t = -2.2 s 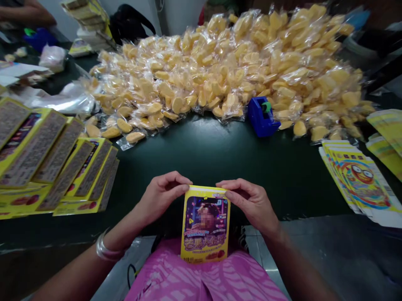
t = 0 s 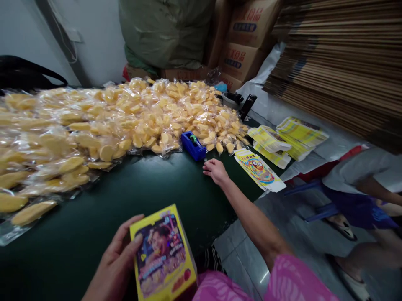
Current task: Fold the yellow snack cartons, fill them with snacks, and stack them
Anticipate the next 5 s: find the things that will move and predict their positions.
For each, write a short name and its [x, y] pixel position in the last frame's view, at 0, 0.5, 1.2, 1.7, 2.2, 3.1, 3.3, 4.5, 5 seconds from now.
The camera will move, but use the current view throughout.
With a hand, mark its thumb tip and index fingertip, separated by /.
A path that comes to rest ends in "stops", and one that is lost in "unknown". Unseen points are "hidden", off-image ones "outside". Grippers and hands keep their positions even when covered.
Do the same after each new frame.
yellow carton with purple portrait: [162, 255] [143, 285] [152, 266] [149, 255] [142, 254] hidden hidden hidden hidden
yellow carton with cartoon face: [259, 171] [259, 171] [259, 171] [259, 171] [259, 171] [167, 193] [166, 194] [176, 200] [172, 203]
yellow snack in clear wrapper: hidden hidden hidden hidden hidden [97, 145] [113, 165] [151, 195] hidden
piece of clear tape: [204, 170] [171, 229] [169, 228] [168, 219] hidden hidden hidden hidden hidden
left hand: [149, 228]/[141, 213] [164, 232]/[164, 214] [153, 239]/[149, 215] [150, 229]/[148, 208] [148, 213]/[144, 196] [106, 154]/[109, 143] [115, 170]/[118, 160] [160, 197]/[162, 187] [113, 170]/[114, 162]
right hand: [202, 157]/[203, 160] [175, 238]/[184, 230] [166, 250]/[165, 222] [167, 219]/[164, 222] [159, 227]/[157, 191] [177, 205]/[174, 181] [178, 214]/[171, 183] [193, 212]/[181, 191] [190, 211]/[177, 193]

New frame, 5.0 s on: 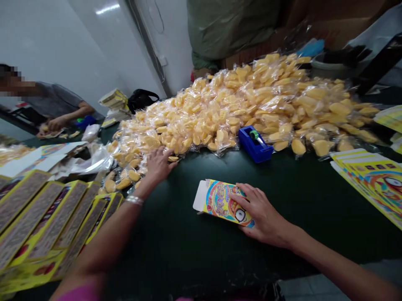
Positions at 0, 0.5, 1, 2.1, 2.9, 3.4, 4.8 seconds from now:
yellow carton with cartoon face: [225, 201] [235, 204] [235, 205] [217, 241] [224, 297] outside [224, 277]
yellow snack in clear wrapper: [168, 159] [196, 194] [209, 196] hidden hidden hidden hidden
left hand: [178, 163]/[179, 156] [202, 197]/[207, 196] [209, 198]/[210, 194] [196, 210]/[189, 190] [204, 238]/[200, 232] [220, 245]/[210, 243] [205, 236]/[208, 232]
right hand: [244, 221]/[229, 196] [253, 226]/[239, 197] [252, 226]/[239, 198] [223, 224]/[229, 189] [239, 245]/[242, 237] [241, 252]/[247, 253] [267, 199]/[261, 193]

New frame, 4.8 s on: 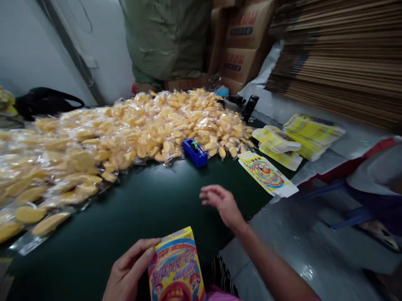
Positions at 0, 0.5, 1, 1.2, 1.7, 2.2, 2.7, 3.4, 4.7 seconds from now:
yellow carton with cartoon face: [176, 272] [177, 268] [179, 264] [179, 271] [162, 235] [172, 230] [171, 228] [168, 284] [168, 284]
piece of clear tape: hidden hidden [204, 165] [204, 166] [203, 185] [176, 241] [184, 241] hidden [168, 214]
right hand: [205, 192]/[203, 191] [197, 150]/[201, 150] [205, 156]/[204, 156] [204, 155]/[205, 155] [201, 173]/[205, 177] [178, 241]/[180, 241] [183, 243]/[188, 243] [170, 230]/[158, 209] [191, 208]/[173, 214]

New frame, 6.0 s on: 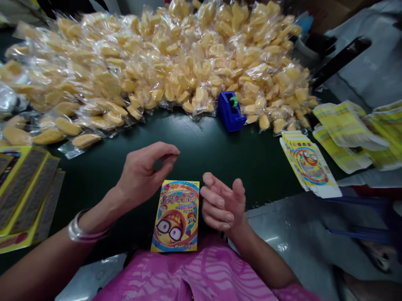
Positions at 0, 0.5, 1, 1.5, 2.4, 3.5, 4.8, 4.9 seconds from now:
piece of clear tape: hidden [188, 177] [191, 173] [194, 169] [202, 197] hidden hidden hidden
left hand: [176, 158]/[182, 159] [190, 178]/[189, 181] [194, 177]/[194, 170] [194, 176]/[187, 184] [195, 202]/[202, 203] unknown
right hand: [235, 175]/[211, 183] [221, 189]/[192, 175] [218, 199]/[189, 169] [182, 216]/[192, 167] [207, 218]/[202, 204] [241, 161]/[239, 158] [237, 103]/[236, 106] [239, 102]/[238, 105]

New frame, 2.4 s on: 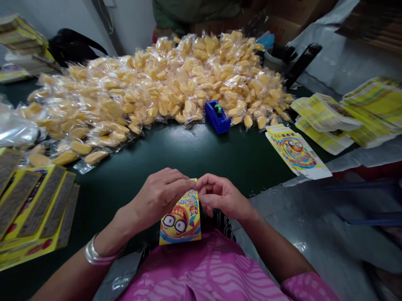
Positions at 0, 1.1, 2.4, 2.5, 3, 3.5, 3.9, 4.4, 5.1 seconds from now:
piece of clear tape: [195, 183] hidden hidden hidden hidden hidden [124, 227] hidden hidden
piece of clear tape: hidden hidden hidden hidden [224, 131] [206, 148] [187, 162] [188, 165] [191, 162]
right hand: [200, 198]/[197, 190] [229, 154]/[228, 153] [221, 109]/[221, 112] [222, 108]/[222, 110] [224, 118]/[224, 119] [208, 148]/[210, 147] [189, 175]/[189, 168] stops

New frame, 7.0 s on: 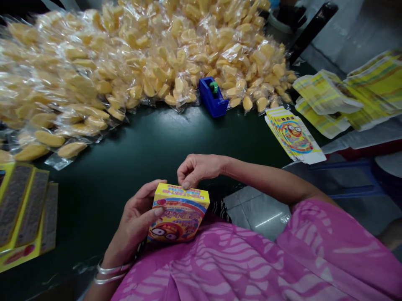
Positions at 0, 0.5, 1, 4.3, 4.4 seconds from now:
yellow carton with cartoon face: [178, 215] [176, 219] [169, 222] hidden hidden
left hand: [166, 205]/[163, 182] [166, 203]/[163, 181] [163, 202]/[159, 183] [205, 192]/[205, 175] [210, 169]/[212, 162]
right hand: [182, 190]/[184, 186] [172, 185]/[186, 188] [175, 193]/[181, 186] [281, 139]/[285, 139] [282, 140]/[278, 138]

